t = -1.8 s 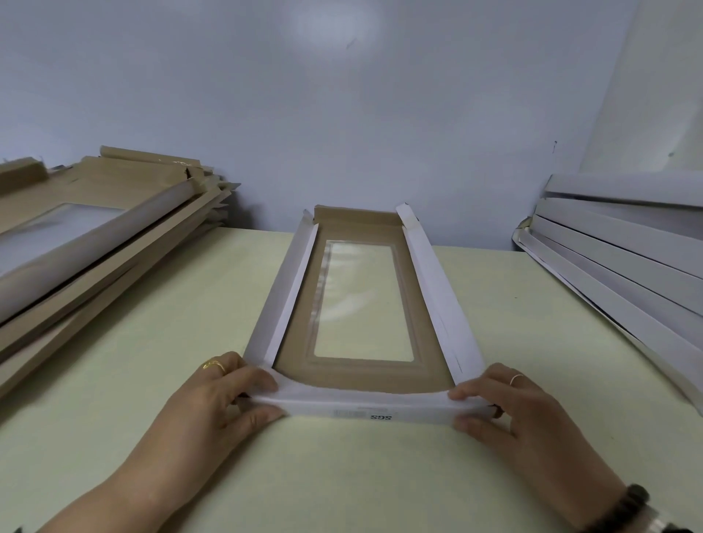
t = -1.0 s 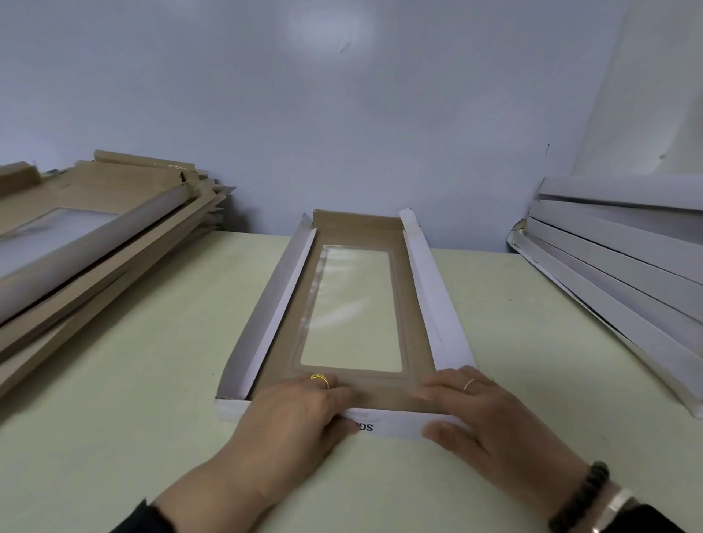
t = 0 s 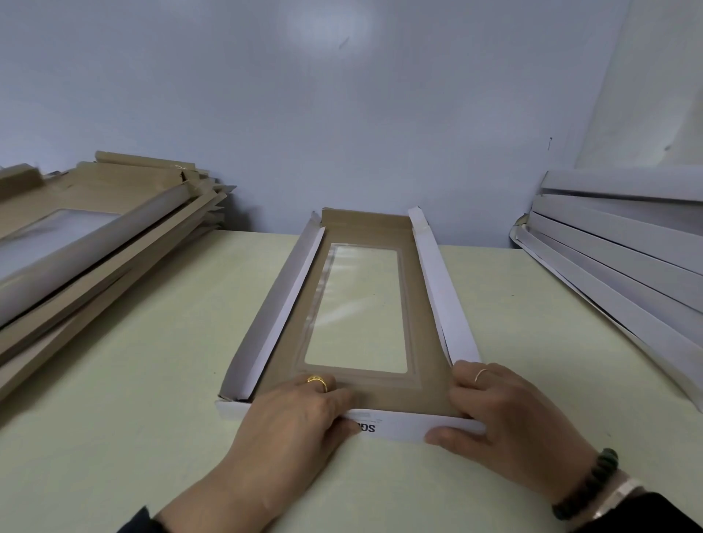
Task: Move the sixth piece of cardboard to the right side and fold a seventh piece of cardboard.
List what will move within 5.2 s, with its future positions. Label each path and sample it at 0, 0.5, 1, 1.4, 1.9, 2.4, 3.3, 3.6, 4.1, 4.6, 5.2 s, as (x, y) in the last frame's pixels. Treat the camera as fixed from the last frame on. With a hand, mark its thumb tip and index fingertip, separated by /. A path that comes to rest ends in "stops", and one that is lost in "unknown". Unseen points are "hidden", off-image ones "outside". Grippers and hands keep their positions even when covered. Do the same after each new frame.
white cardboard box lid with window: (358, 313) (366, 309) (368, 309) (382, 318) (364, 320) (380, 325) (345, 322) (362, 317) (350, 314) stops
left hand: (349, 447)/(333, 436) (328, 407)/(289, 414) (309, 403)/(279, 410) (222, 382)/(243, 385) (390, 453)/(366, 448) (175, 391)/(230, 376) (269, 379)/(284, 393) (250, 351)/(277, 332) (312, 495)/(336, 383) (285, 389)/(320, 348) (353, 429)/(346, 378)
right hand: (428, 424)/(479, 423) (457, 398)/(490, 414) (458, 395)/(491, 413) (418, 448)/(407, 456) (382, 432)/(389, 441) (498, 386)/(499, 395) (465, 500)/(458, 444) (460, 437)/(427, 441) (389, 490)/(362, 400) (431, 391)/(430, 399) (371, 419)/(354, 378)

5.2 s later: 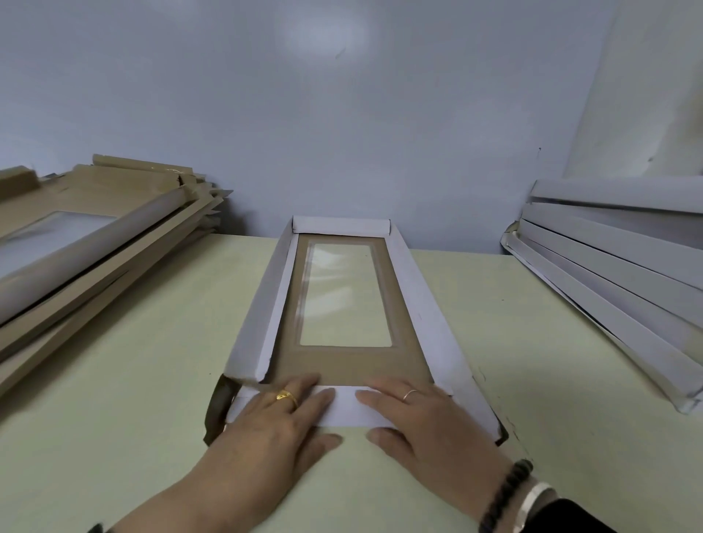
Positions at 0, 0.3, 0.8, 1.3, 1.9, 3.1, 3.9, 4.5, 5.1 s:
left hand: (346, 427)/(340, 379) (331, 412)/(334, 376) (314, 373)/(304, 382) (335, 363)/(314, 324) (328, 359)/(324, 370) (193, 385)/(235, 392) (232, 373)/(240, 400) (245, 376)/(291, 375) (236, 382)/(252, 390)
right hand: (364, 418)/(348, 379) (379, 414)/(367, 372) (402, 367)/(402, 375) (364, 378)/(360, 338) (375, 384)/(388, 379) (380, 445)/(396, 442) (358, 467)/(384, 444) (490, 398)/(461, 403) (484, 399)/(457, 389)

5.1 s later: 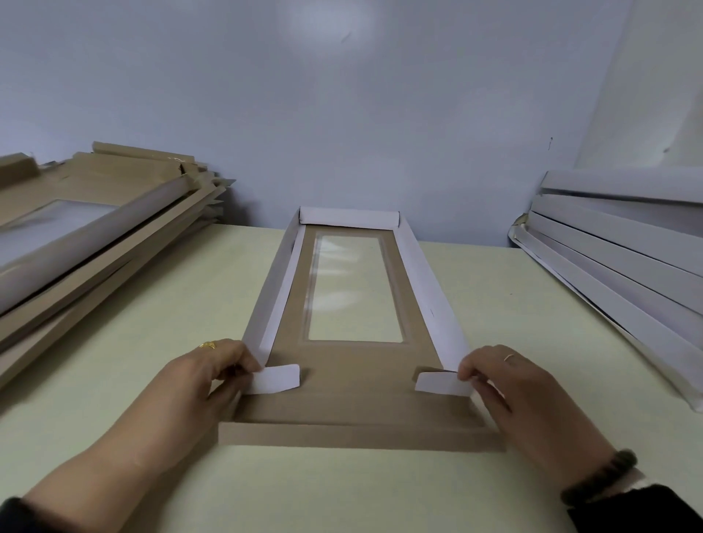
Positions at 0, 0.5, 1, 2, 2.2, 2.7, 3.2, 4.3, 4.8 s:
white cardboard box lid with window: (354, 308) (352, 307) (351, 302) (348, 307) (341, 307) (343, 308) (344, 308) (360, 299) (377, 295)
left hand: (240, 376)/(257, 384) (200, 402)/(262, 354) (252, 372)/(244, 369) (316, 385)/(277, 415) (361, 389)/(338, 393) (356, 389)/(333, 403) (353, 391)/(328, 403) (312, 387)/(328, 375) (351, 373)/(359, 325)
right hand: (493, 395)/(466, 385) (469, 427)/(435, 368) (449, 369)/(477, 357) (417, 372)/(448, 406) (399, 383)/(432, 417) (413, 424)/(407, 391) (409, 406)/(424, 415) (465, 399)/(461, 389) (387, 406)/(425, 408)

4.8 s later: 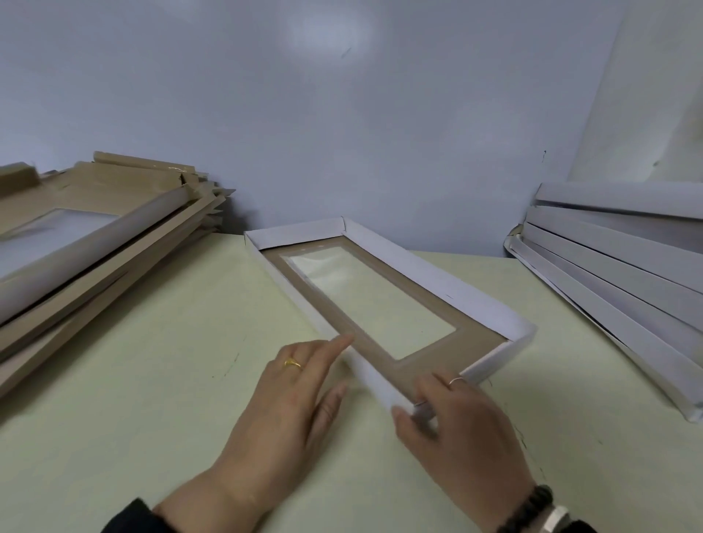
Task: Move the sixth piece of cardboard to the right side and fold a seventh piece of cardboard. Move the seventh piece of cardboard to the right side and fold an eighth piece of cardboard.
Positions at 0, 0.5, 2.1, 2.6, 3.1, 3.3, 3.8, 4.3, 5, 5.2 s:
flat brown cardboard blank with window: (38, 240) hidden hidden hidden hidden (254, 293) (337, 316) stops

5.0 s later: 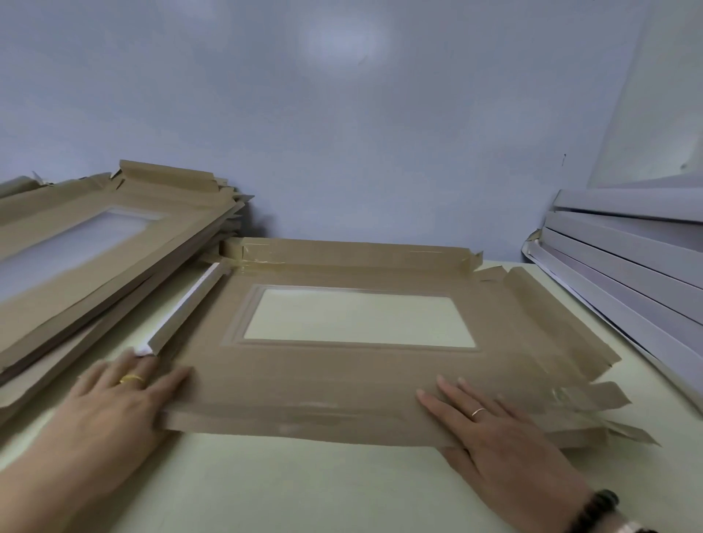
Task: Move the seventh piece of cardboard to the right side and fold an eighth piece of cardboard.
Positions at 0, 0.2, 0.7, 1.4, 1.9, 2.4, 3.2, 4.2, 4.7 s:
left hand: (161, 445)/(190, 383) (282, 419)/(288, 416) (175, 420)/(204, 368) (197, 377)/(173, 389) (344, 402)/(366, 365) (238, 435)/(259, 379) (197, 363)/(168, 390) (348, 384)/(343, 339) (219, 354)/(217, 324)
right hand: (426, 432)/(403, 377) (430, 474)/(401, 435) (537, 445)/(509, 374) (517, 396)/(539, 390) (389, 414)/(363, 377) (515, 423)/(490, 378) (529, 382)/(568, 409) (401, 392)/(389, 346) (477, 377)/(473, 344)

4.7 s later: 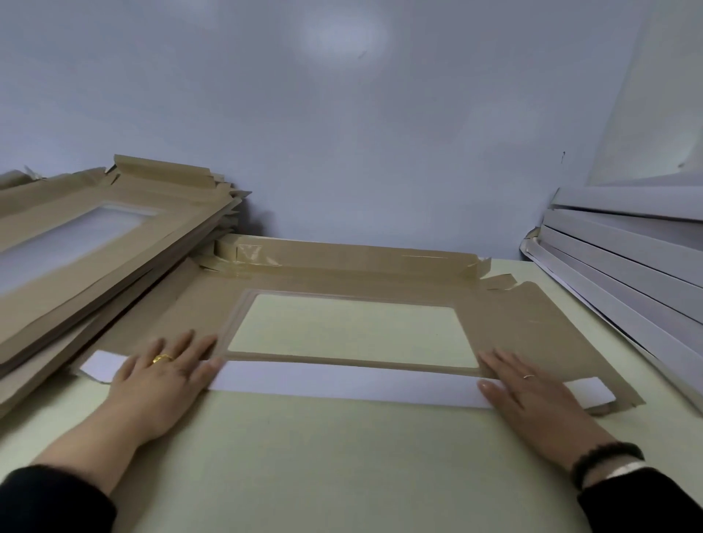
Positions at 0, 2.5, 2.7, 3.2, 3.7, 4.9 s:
flat brown cardboard blank with window: (354, 330) (387, 314) (390, 317) (379, 317) (379, 319) (371, 326)
left hand: (216, 352)/(214, 321) (356, 431)/(370, 417) (370, 440)/(403, 407) (277, 471)/(291, 355) (200, 407)/(218, 397) (353, 412)/(368, 370)
right hand: (476, 374)/(472, 342) (451, 397)/(436, 396) (417, 416)/(396, 413) (425, 440)/(407, 370) (544, 442)/(529, 421) (394, 408)/(373, 369)

